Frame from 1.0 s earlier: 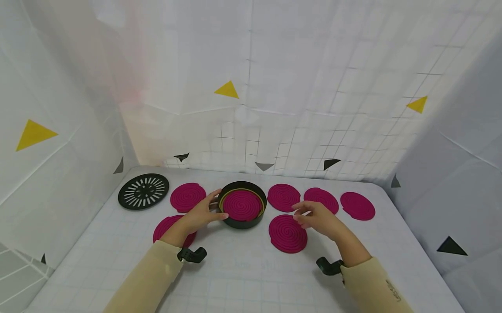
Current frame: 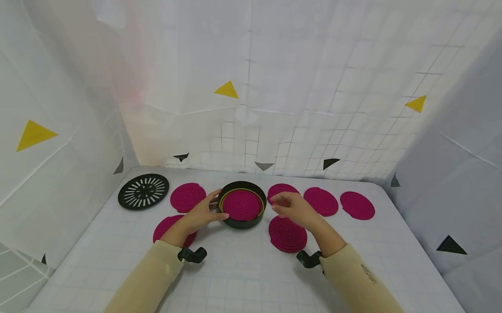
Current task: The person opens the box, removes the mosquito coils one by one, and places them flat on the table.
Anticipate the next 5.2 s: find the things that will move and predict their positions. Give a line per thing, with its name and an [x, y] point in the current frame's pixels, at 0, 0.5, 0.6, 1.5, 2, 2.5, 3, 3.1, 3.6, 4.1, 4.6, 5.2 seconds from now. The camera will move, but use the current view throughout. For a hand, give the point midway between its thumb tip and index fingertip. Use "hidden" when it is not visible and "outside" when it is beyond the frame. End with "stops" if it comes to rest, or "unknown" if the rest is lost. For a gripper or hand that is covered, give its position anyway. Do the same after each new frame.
right hand: [277, 206] [264, 199] [263, 198] [251, 195] [246, 196] [244, 197] [246, 195] [246, 194] [249, 192] stops

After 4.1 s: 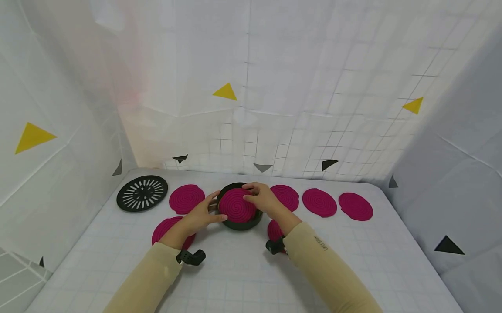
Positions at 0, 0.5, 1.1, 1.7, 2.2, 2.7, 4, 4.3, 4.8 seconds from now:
magenta spiral mosquito coil: [238, 205] [238, 205] [238, 205] [239, 205] [242, 202] [249, 199] [285, 202] [296, 206] [306, 211]
right hand: [248, 193] [249, 193] [250, 195] [250, 195] [254, 192] [262, 188] [301, 191] [313, 195] [323, 200]

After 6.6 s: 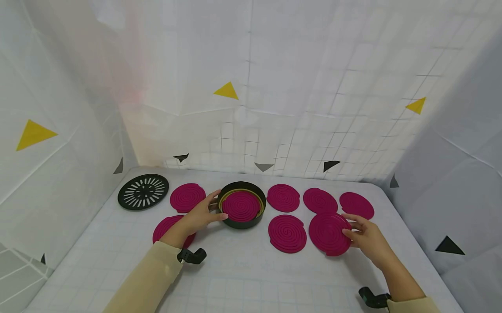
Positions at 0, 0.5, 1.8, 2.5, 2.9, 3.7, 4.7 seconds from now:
right hand: [347, 223] [351, 229] [351, 235] [352, 236] [352, 237] [354, 233] [338, 221]

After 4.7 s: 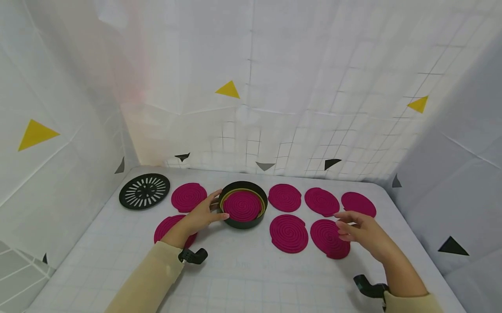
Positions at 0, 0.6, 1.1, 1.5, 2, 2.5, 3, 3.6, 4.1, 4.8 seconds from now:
right hand: [340, 220] [315, 208] [294, 202] [279, 197] [263, 194] [255, 192] [251, 192] [248, 194] stops

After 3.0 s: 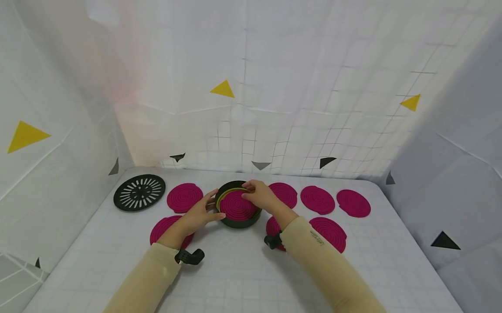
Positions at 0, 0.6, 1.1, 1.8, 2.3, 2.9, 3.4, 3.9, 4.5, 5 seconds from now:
magenta spiral mosquito coil: [238, 205] [237, 206] [236, 207] [236, 205] [236, 205] [237, 204] [237, 203] [238, 203] [241, 200] [250, 196]
right hand: [248, 191] [244, 194] [243, 195] [245, 194] [248, 192] [250, 190] [249, 191] [250, 193] [254, 191] [266, 186]

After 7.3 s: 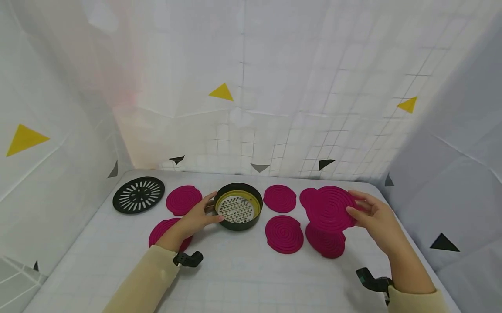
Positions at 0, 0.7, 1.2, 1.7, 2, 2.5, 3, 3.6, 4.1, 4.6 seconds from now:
magenta spiral mosquito coil: [331, 209] [355, 229] [373, 236] [375, 239] [374, 241] stops
right hand: [352, 200] [376, 221] [394, 229] [398, 233] [394, 234] [395, 237] [393, 237] [388, 239] [393, 239] [393, 239]

